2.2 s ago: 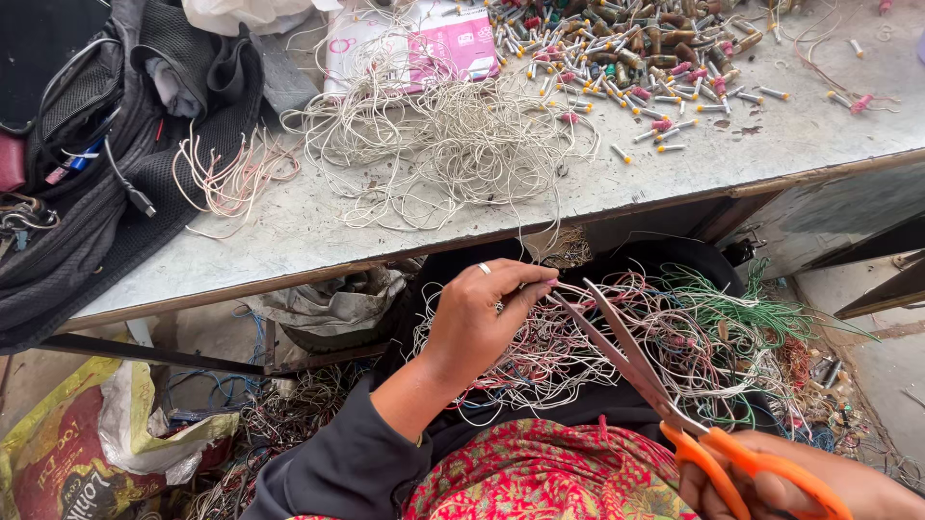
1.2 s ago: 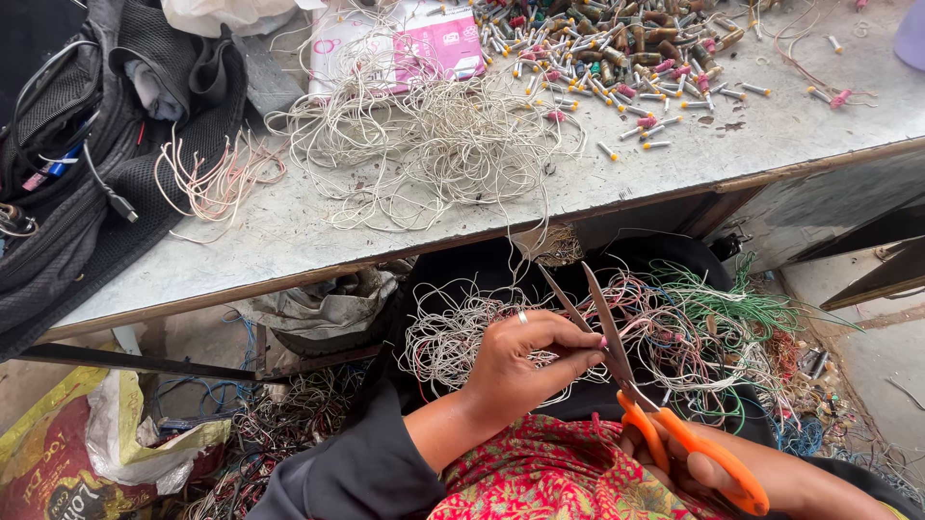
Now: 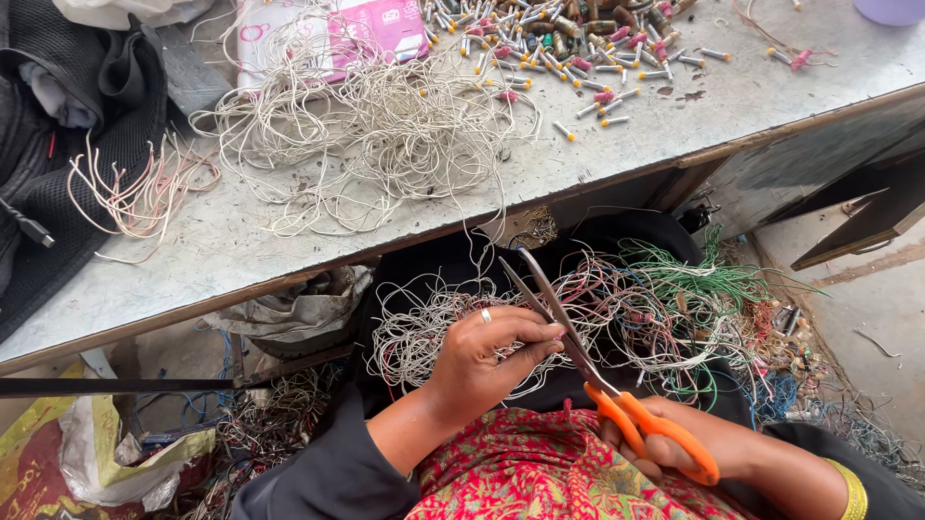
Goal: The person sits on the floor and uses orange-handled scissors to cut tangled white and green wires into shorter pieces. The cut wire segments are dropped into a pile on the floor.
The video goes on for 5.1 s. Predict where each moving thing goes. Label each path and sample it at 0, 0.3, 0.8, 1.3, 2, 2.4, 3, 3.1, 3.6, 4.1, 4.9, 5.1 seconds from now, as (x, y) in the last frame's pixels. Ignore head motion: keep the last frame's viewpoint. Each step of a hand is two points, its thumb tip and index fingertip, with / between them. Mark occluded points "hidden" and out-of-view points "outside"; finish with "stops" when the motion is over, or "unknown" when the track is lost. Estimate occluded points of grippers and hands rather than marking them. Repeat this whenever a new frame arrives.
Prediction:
orange-handled scissors: (600, 384) (605, 386) (599, 383) (632, 377) (783, 273) (709, 280) (660, 297) (661, 294) (662, 292) (690, 294) (678, 419) (661, 427)
tangle of white, red and green wires: (578, 325) (578, 325) (578, 325) (578, 325) (609, 304) (594, 307) (581, 302) (577, 305) (581, 299) (591, 303) (579, 314) (571, 315)
small pink wire connector: (561, 337) (570, 337) (565, 330) (555, 318) hidden hidden hidden hidden hidden hidden hidden hidden
small pink wire connector: hidden hidden hidden hidden hidden hidden hidden hidden hidden (580, 315) (511, 298) (507, 304)
left hand: (554, 348)/(557, 334) (559, 355)/(562, 339) (559, 342)/(561, 328) (547, 326)/(548, 312) (618, 319)/(637, 290) (589, 293)/(596, 289) (574, 304)/(589, 285) (596, 321)/(614, 307) (586, 311)/(595, 298) (562, 313)/(571, 302) (502, 309)/(502, 295) (499, 306)/(499, 302)
right hand: (647, 446)/(618, 445) (679, 456)/(600, 416) (632, 440)/(632, 450) (724, 455)/(633, 453) (743, 342)/(712, 336) (676, 340)/(662, 316) (641, 351)/(632, 320) (637, 350)/(631, 318) (637, 346)/(627, 312) (652, 351)/(642, 314) (712, 486)/(668, 437) (742, 500)/(676, 470)

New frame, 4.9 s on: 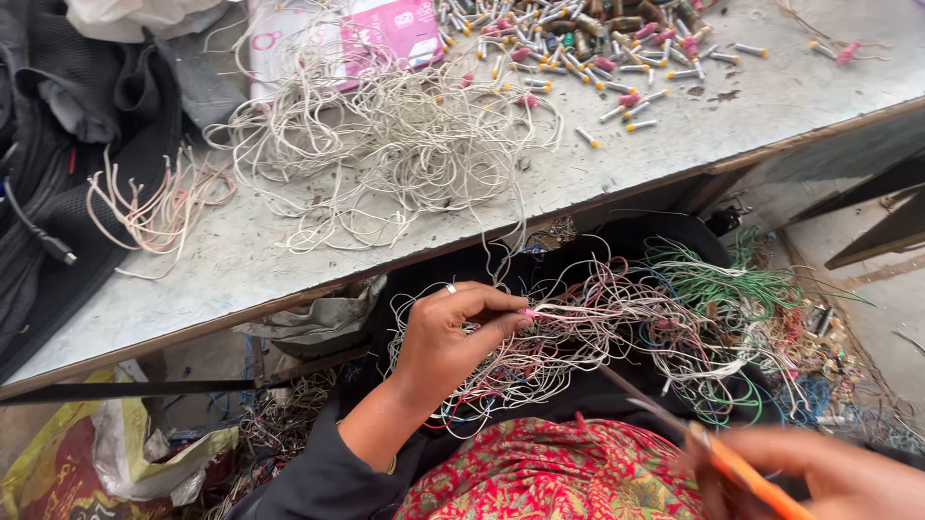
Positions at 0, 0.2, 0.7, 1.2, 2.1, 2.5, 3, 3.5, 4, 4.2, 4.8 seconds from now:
orange-handled scissors: (701, 436) (683, 443) (642, 427) (603, 389) (617, 397) (621, 398) (629, 408) (624, 405) (783, 325) (791, 305) (716, 287)
small pink wire connector: (529, 312) (525, 317) (524, 313) (550, 333) (572, 350) (578, 354) (589, 365) (591, 382) hidden hidden hidden
left hand: (520, 324)/(520, 309) (516, 319)/(517, 315) (522, 321)/(514, 315) (550, 346)/(542, 337) (567, 365)/(564, 353) (573, 370)/(570, 358) (580, 379)/(579, 364) (586, 394)/(584, 380) (644, 334)/(657, 284) (613, 333)/(645, 300) (574, 440)/(626, 398)
right hand: (737, 508)/(690, 454) outside/(699, 487) (721, 501)/(654, 460) (692, 450)/(617, 424) (678, 467)/(621, 423) (646, 478)/(632, 447) (717, 500)/(615, 431) (659, 478)/(655, 475) (776, 398)/(737, 399) (742, 363)/(723, 344) (722, 348)/(743, 328)

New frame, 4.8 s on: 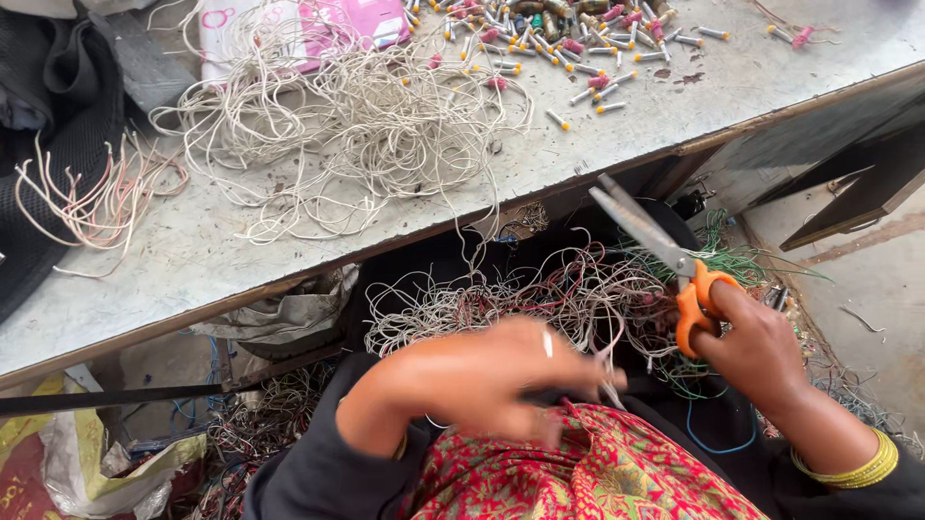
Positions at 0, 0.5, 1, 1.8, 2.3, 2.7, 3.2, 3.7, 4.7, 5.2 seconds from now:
orange-handled scissors: (685, 267) (774, 273) (723, 210) (684, 233) (686, 238) (675, 250) (626, 258) (666, 269) (652, 289) (674, 276)
tangle of white, red and green wires: (571, 306) (599, 303) (562, 299) (550, 311) (554, 311) (555, 318) (519, 326) (539, 332) (491, 332) (528, 331)
left hand: (552, 423)/(602, 378) (587, 344)/(581, 281) (485, 312)/(503, 259) (482, 361)/(491, 339) (473, 358)/(464, 338) (514, 343)/(522, 321) (254, 301)/(303, 303) (433, 364)/(426, 369) (197, 262)/(213, 300) (434, 366)/(386, 301)
right hand: (692, 327)/(711, 306) (717, 303)/(724, 282) (674, 258)/(683, 242) (677, 297)/(676, 267) (675, 298)/(670, 267) (684, 305)/(681, 269) (666, 309)/(665, 267) (700, 317)/(694, 277) (697, 323)/(694, 287) (739, 319)/(728, 286)

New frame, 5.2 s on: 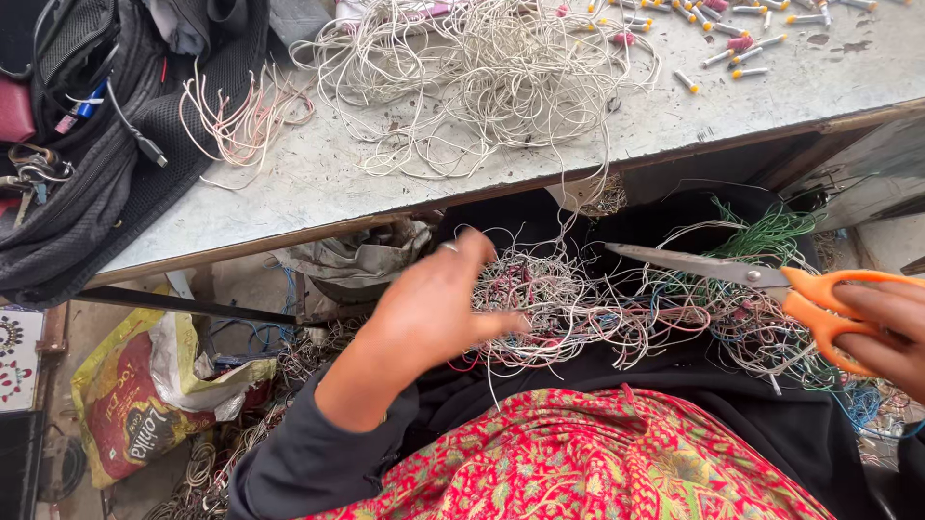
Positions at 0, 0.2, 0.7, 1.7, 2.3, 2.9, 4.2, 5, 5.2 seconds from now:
orange-handled scissors: (773, 280) (790, 286) (762, 328) outside (918, 299) (829, 266) (738, 304) (746, 299) (751, 297)
tangle of white, red and green wires: (622, 306) (620, 306) (624, 297) (682, 286) (635, 291) (674, 290) (635, 297) stops
small pink wire connector: hidden hidden hidden hidden hidden (636, 214) (705, 270) (723, 271) (699, 253)
short white and pink wire strands: hidden hidden hidden hidden hidden (675, 260) hidden (741, 315) (744, 288)
left hand: (520, 325)/(480, 255) (497, 352)/(494, 273) (475, 272)/(486, 251) (608, 387)/(539, 345) (716, 320)/(728, 297) (624, 224)/(651, 208) (682, 274)/(695, 261) (715, 289)/(711, 259) (701, 271)/(691, 253)
right hand: (845, 337)/(840, 299) (883, 347)/(866, 322) (836, 380)/(827, 334) outside outside/(923, 323) (832, 356)/(826, 324) (714, 395)/(755, 335) (719, 375)/(744, 353) (725, 380)/(739, 341)

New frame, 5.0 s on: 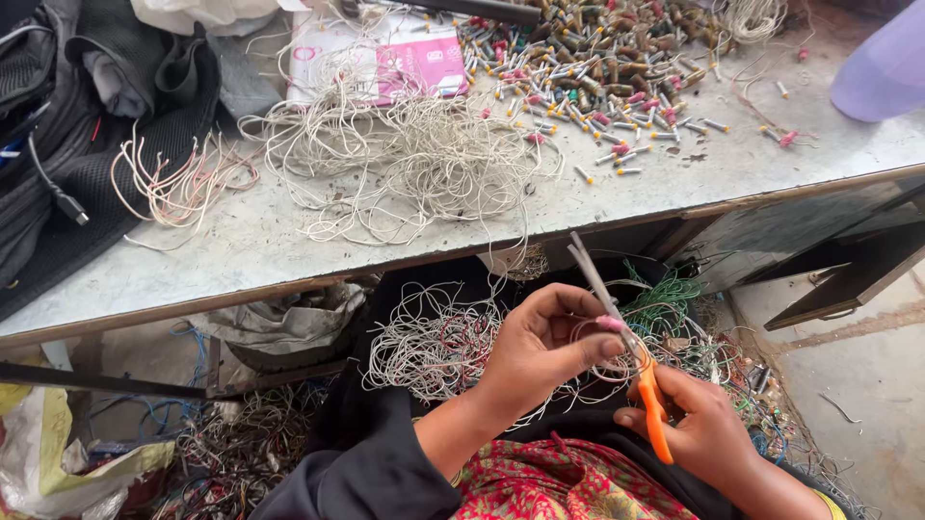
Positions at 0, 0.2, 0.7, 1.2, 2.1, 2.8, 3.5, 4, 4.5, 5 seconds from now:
orange-handled scissors: (636, 351) (640, 349) (668, 352) (653, 347) (633, 348) (638, 385) (631, 403) (641, 394) (633, 408) (630, 381)
small pink wire connector: (608, 322) (589, 307) (570, 285) (602, 314) hidden (550, 267) (558, 277) (530, 259) (548, 274) (609, 322)
short white and pink wire strands: (624, 358) (623, 335) (614, 316) hidden hidden (589, 277) (609, 286) (583, 269) (601, 277) (657, 327)
left hand: (604, 337)/(600, 313) (592, 322)/(583, 308) (570, 298)/(570, 276) (599, 325)/(598, 311) (584, 326)/(589, 312) (543, 276)/(540, 262) (553, 293)/(551, 272) (530, 279)/(521, 264) (550, 291)/(544, 271) (602, 338)/(602, 321)
right hand: (621, 420)/(640, 398) (627, 424)/(635, 389) (659, 448)/(652, 377) (635, 439)/(638, 349) (622, 430)/(641, 347) (700, 470)/(625, 424) (695, 467)/(613, 444) (703, 445)/(637, 442) (685, 470)/(623, 448) (676, 456)/(605, 421)

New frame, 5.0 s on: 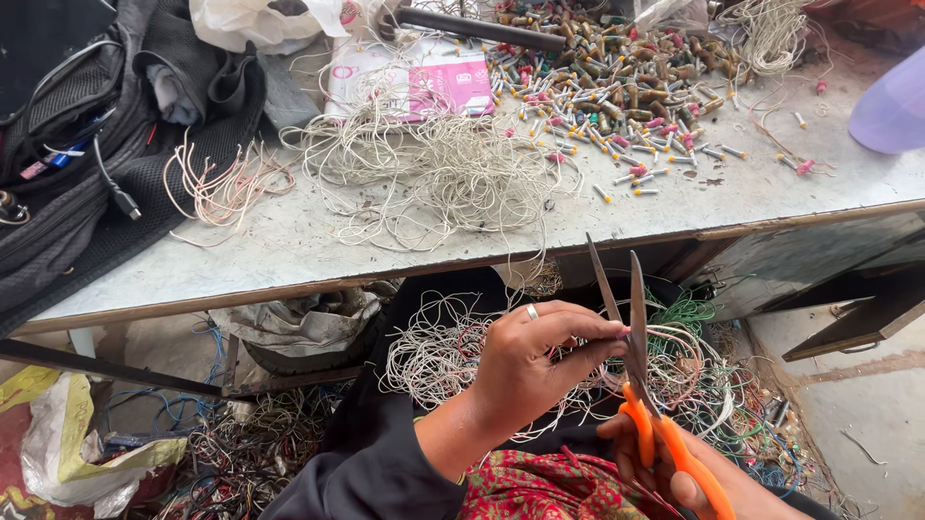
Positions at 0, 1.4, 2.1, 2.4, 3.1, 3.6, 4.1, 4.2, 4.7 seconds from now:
orange-handled scissors: (642, 396) (661, 428) (729, 405) (774, 390) (781, 386) (751, 388) (748, 400) stops
short white and pink wire strands: (671, 339) (701, 375) hidden hidden (694, 355) (643, 298) (658, 335) (667, 331) (641, 413)
left hand: (617, 349)/(617, 332) (659, 381)/(655, 366) (657, 230)/(645, 215) (701, 375)/(708, 319) (666, 346)/(682, 339) (623, 309)/(645, 295) (614, 354)/(643, 326) (623, 360)/(653, 332) (611, 395)/(611, 386)
right hand: (687, 471)/(615, 436) (685, 507)/(648, 519) (706, 456)/(700, 469) (742, 448)/(723, 452) (750, 440)/(730, 440) (723, 437)/(710, 446) (720, 444)/(709, 444) (717, 444)/(708, 442) (712, 443)/(704, 443)

